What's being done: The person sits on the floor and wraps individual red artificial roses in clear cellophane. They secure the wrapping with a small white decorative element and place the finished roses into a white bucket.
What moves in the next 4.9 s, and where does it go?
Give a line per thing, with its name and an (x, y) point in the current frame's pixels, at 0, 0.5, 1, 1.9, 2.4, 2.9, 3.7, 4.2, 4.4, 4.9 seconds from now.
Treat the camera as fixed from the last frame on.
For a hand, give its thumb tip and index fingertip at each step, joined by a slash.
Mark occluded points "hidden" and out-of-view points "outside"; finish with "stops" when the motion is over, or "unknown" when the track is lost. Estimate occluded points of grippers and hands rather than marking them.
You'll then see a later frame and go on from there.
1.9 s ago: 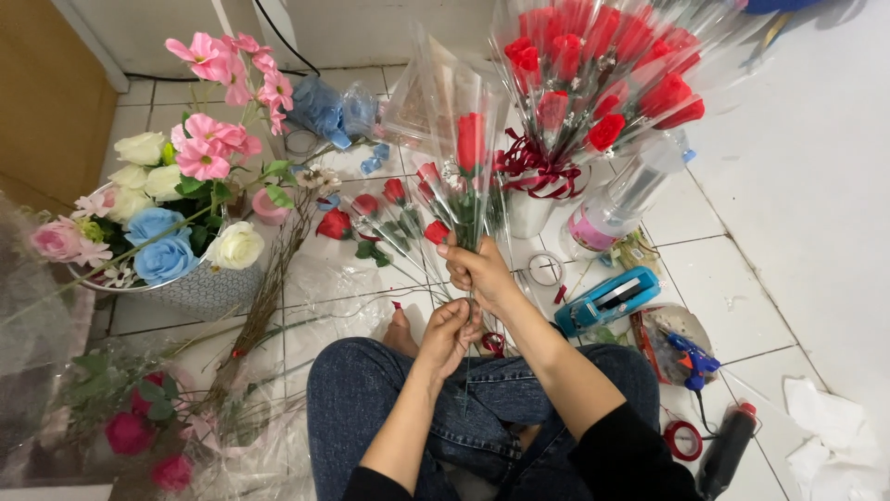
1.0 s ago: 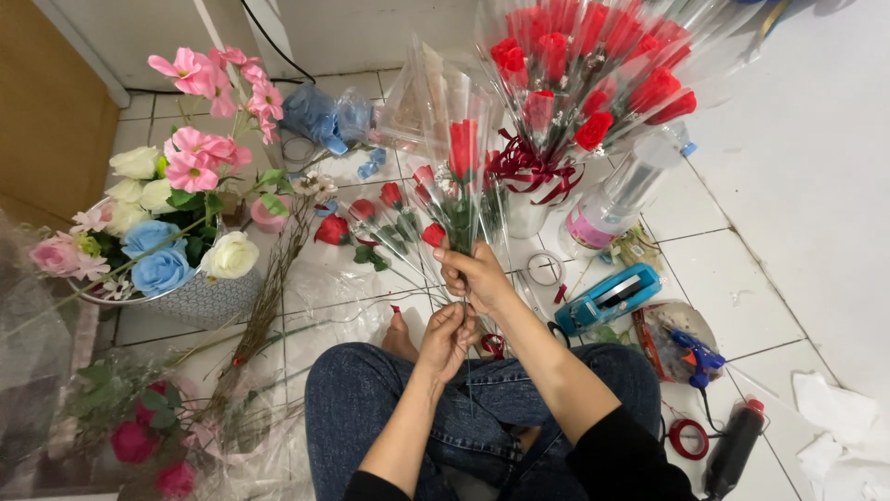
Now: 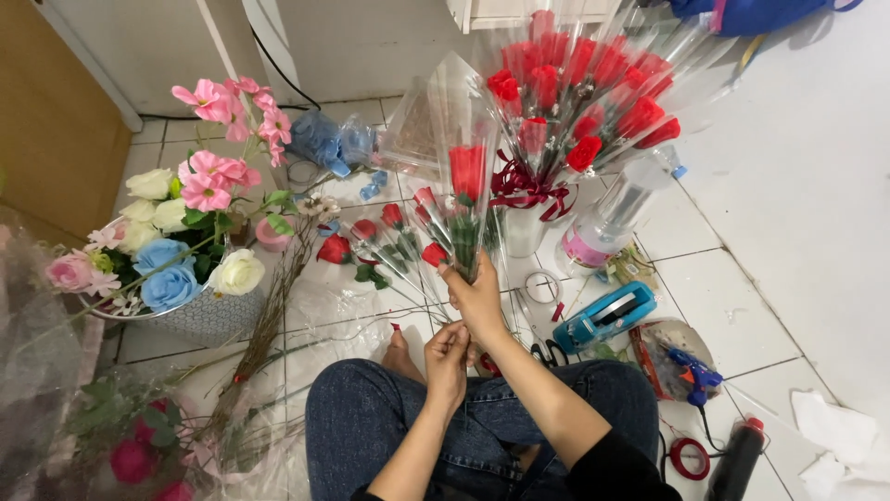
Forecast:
red rose in clear cellophane sleeve: (464, 230) (444, 234) (427, 231) (437, 224) (420, 225) (426, 226) (421, 227) (425, 228) (429, 219) (453, 229)
left hand: (466, 328)/(471, 322) (458, 332)/(462, 322) (446, 324)/(447, 311) (455, 328)/(452, 309) (453, 330)/(450, 310) (456, 327)/(452, 307) (454, 326)/(448, 306) (460, 331)/(452, 305) (433, 323)/(440, 300) (488, 363)/(492, 354)
right hand: (442, 265)/(454, 264) (572, 295)/(580, 290) (596, 311)/(596, 314) (481, 330)/(477, 304) (455, 325)/(460, 316) (456, 322)/(464, 287) (474, 325)/(474, 323) (471, 340)/(468, 341) (476, 350)/(477, 352) (489, 374)/(493, 376)

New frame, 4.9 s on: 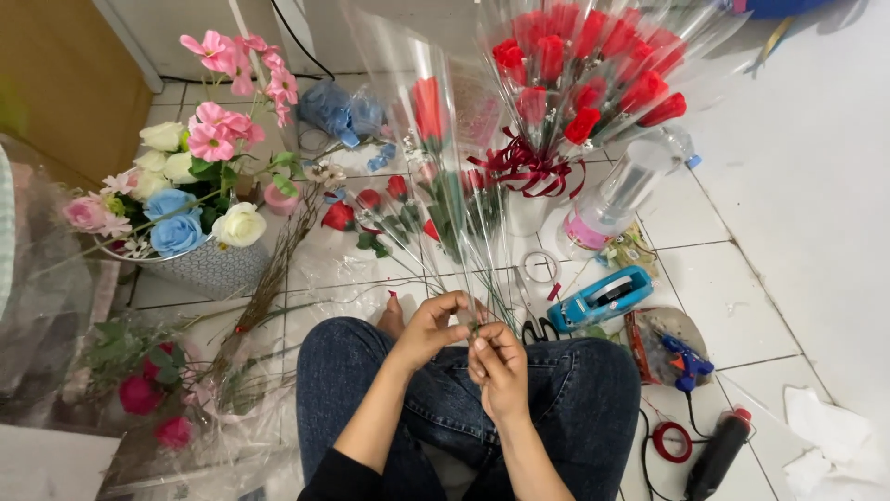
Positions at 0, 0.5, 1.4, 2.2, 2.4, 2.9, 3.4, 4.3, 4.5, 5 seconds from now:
red rose in clear cellophane sleeve: (449, 195) (482, 199) (476, 216) (489, 225) (483, 225) (482, 226) (479, 219) (455, 226) (470, 221) (453, 225)
left hand: (472, 326)/(478, 319) (487, 320)/(486, 323) (472, 341)/(471, 341) (498, 353)/(500, 351) (492, 349)/(489, 348) (481, 352)/(484, 362) (486, 350)/(483, 341) (478, 340)/(484, 344) (478, 340)/(479, 338) (469, 340)/(469, 343)
right hand: (476, 340)/(479, 343) (486, 338)/(488, 339) (469, 292)/(473, 290) (483, 252)/(475, 277) (466, 258)/(459, 256) (462, 264)/(464, 248) (475, 252)/(467, 239) (469, 254)/(439, 258) (456, 253)/(442, 250) (437, 262)/(454, 246)

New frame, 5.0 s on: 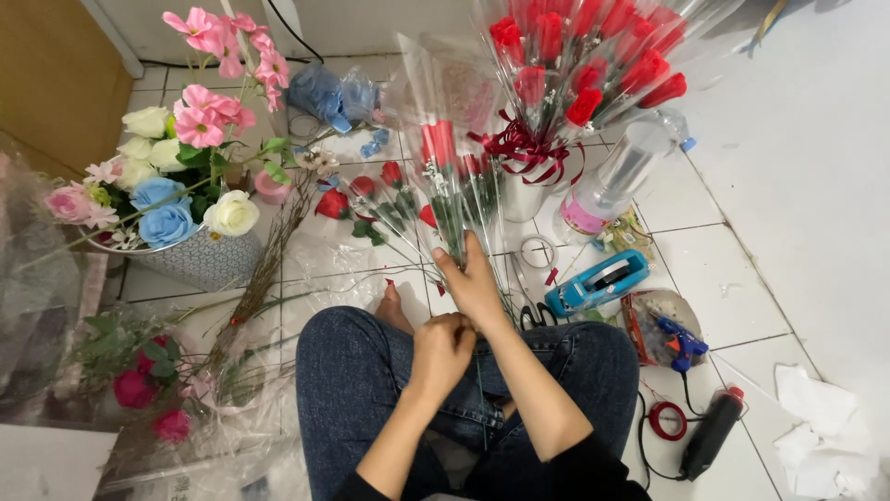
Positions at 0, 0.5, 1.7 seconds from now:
red rose in clear cellophane sleeve: (451, 212) (391, 204) (430, 196)
left hand: (469, 327)/(469, 330) (455, 303)/(462, 305) (465, 306)/(477, 301)
right hand: (435, 249)/(452, 233) (458, 312)/(452, 312) (463, 321)/(467, 329)

